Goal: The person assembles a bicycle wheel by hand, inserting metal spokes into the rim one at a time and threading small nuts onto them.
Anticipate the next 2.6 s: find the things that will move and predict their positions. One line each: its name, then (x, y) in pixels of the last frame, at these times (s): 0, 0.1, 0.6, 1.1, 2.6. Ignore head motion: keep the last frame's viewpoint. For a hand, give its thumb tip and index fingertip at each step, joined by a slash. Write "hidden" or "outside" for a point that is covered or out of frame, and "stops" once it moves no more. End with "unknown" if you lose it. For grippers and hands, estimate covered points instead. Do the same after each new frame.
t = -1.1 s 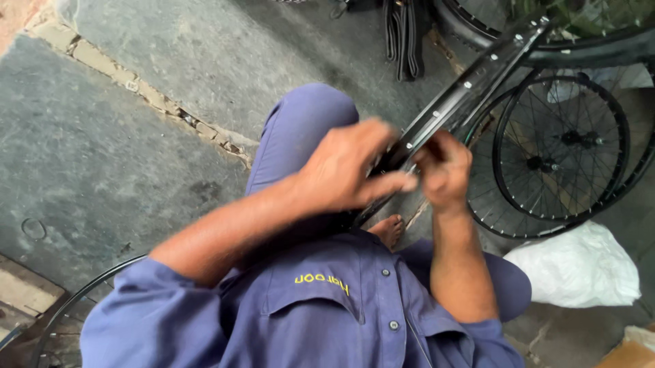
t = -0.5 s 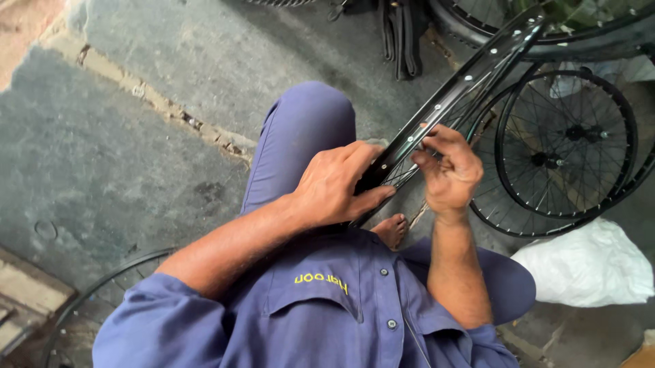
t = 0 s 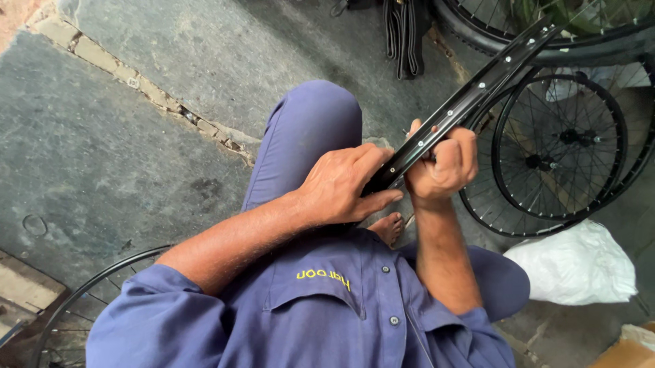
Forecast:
right hand: (414, 122)/(430, 137) (413, 145)/(428, 141) (435, 171)/(425, 136) (404, 136)/(406, 131) (404, 137)/(433, 137)

